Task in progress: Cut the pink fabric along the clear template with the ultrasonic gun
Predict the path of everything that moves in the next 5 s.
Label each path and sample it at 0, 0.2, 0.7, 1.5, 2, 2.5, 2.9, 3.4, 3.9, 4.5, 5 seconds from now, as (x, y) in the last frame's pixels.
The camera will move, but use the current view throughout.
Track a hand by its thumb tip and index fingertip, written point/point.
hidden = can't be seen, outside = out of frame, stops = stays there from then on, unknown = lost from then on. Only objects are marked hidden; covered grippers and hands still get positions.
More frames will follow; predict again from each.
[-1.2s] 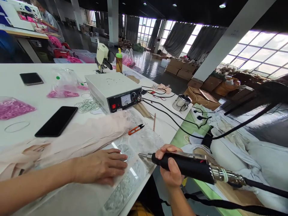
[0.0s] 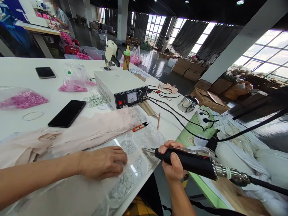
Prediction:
black ultrasonic gun: (188, 162) (188, 163) (189, 160) (187, 158) (187, 159) (189, 165) (184, 165) (182, 165) (179, 169) (177, 173) (178, 177)
single pale pink fabric piece: (81, 189) (82, 186) (97, 178) (93, 175) (91, 177) (89, 177) (88, 178) (87, 180) (86, 181) (83, 184) (79, 188)
left hand: (122, 173)/(117, 178) (126, 170)/(120, 173) (125, 173)/(127, 173) (121, 175)/(119, 169) (118, 177)/(122, 170) (118, 178)/(123, 170) (118, 179)/(123, 170) (118, 178)/(123, 171) (119, 178)/(124, 172) (119, 179)/(126, 173) (119, 180)/(126, 174)
right hand: (173, 153)/(172, 146) (173, 154)/(172, 147) (174, 151)/(171, 145) (174, 150)/(172, 144) (173, 150)/(171, 144) (175, 158)/(172, 151) (171, 159)/(168, 153) (168, 159)/(165, 156) (165, 162)/(161, 157) (163, 167)/(159, 162) (163, 171)/(158, 167)

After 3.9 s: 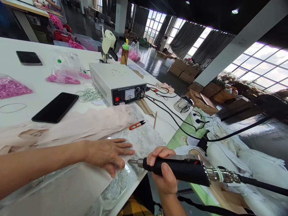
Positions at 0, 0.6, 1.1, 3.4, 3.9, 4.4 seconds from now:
black ultrasonic gun: (179, 170) (177, 175) (178, 179) hidden hidden (172, 192)
single pale pink fabric piece: (76, 183) (73, 186) (68, 191) (60, 200) (60, 199) (58, 198)
right hand: (164, 163)/(160, 158) (163, 168)/(159, 163) (163, 172)/(158, 168) unknown

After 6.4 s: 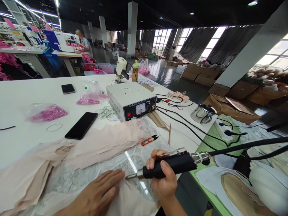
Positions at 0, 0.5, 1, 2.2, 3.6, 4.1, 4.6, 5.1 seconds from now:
black ultrasonic gun: (171, 166) (169, 164) (169, 164) (168, 165) (183, 175) (187, 177) (189, 180) (193, 183)
single pale pink fabric piece: (122, 199) (123, 197) (124, 194) (122, 195) (123, 196) (128, 196) (128, 197) (128, 202)
left hand: (109, 195)/(118, 194) (108, 187)/(123, 186) (110, 188)/(123, 187) (110, 189)/(124, 188) (112, 184)/(128, 178) (120, 187)/(132, 179) (122, 189)/(132, 179) (124, 193)/(132, 181)
right hand: (163, 161)/(159, 156) (162, 159)/(157, 155) (162, 160)/(156, 155) (158, 159)/(154, 156) (172, 171)/(166, 166) (173, 175)/(167, 168) (172, 177)/(167, 170) (176, 176)/(169, 168)

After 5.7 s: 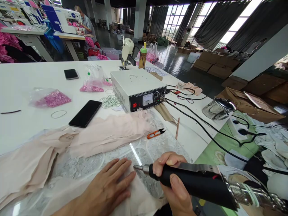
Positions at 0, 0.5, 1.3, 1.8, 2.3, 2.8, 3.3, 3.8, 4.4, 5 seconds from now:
black ultrasonic gun: (194, 183) (198, 187) (199, 193) (198, 193) (220, 198) (219, 193) (219, 193) (220, 196) (216, 193) (207, 192)
single pale pink fabric piece: (128, 195) (129, 197) (126, 201) (127, 200) (130, 198) (135, 198) (133, 200) (131, 201) (128, 197) (129, 197)
left hand: (128, 187)/(135, 175) (128, 185)/(136, 175) (133, 193)/(137, 178) (130, 192)/(138, 178) (127, 187)/(137, 175) (135, 192)/(140, 176) (135, 198)/(141, 180) (134, 200)/(140, 181) (135, 201)/(141, 184) (134, 200)/(140, 183)
right hand: (174, 172)/(168, 165) (176, 175)/(171, 170) (182, 184)/(175, 176) (176, 181)/(171, 177) (206, 190)/(195, 180) (203, 189)/(193, 177) (203, 191)/(193, 178) (201, 192)/(192, 179) (198, 187)/(189, 176) (183, 184)/(179, 178)

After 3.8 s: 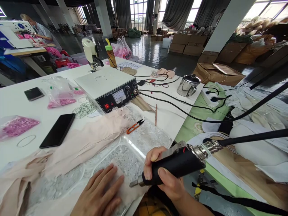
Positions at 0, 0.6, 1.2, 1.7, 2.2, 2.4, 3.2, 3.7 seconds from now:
black ultrasonic gun: (175, 166) (165, 166) (162, 167) (188, 167) (191, 171) (189, 169) (165, 160) (177, 159)
single pale pink fabric piece: (115, 199) (113, 197) (113, 196) (95, 194) (94, 196) (96, 197) (95, 194) (92, 194)
left hand: (118, 197)/(124, 177) (119, 198)/(125, 180) (119, 197)/(125, 180) (115, 192)/(120, 175) (118, 193)/(123, 173) (118, 193)/(124, 173) (120, 193)/(126, 174) (117, 192)/(123, 173)
right hand: (159, 169)/(154, 160) (151, 166)/(147, 159) (142, 168)/(143, 163) (175, 166)/(167, 160) (175, 169)/(168, 163) (173, 166)/(166, 160) (149, 161)/(146, 155) (163, 159)/(158, 153)

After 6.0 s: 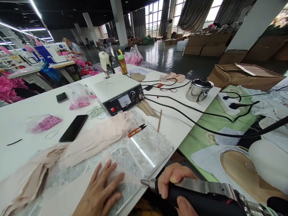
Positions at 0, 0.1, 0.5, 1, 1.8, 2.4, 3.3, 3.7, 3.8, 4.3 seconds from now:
black ultrasonic gun: hidden hidden (204, 203) (202, 202) (200, 199) (199, 199) (204, 201) (204, 202) (203, 201) (186, 190)
single pale pink fabric piece: (90, 191) (91, 191) (94, 192) (89, 192) (90, 194) (90, 193) (96, 187) stops
left hand: (118, 189)/(123, 174) (118, 189)/(124, 175) (127, 197)/(131, 177) (125, 202)/(129, 177) (121, 189)/(123, 173) (122, 189)/(125, 172) (130, 201)/(137, 179) (133, 205)/(138, 180) (133, 206)/(139, 180) (133, 208)/(141, 179)

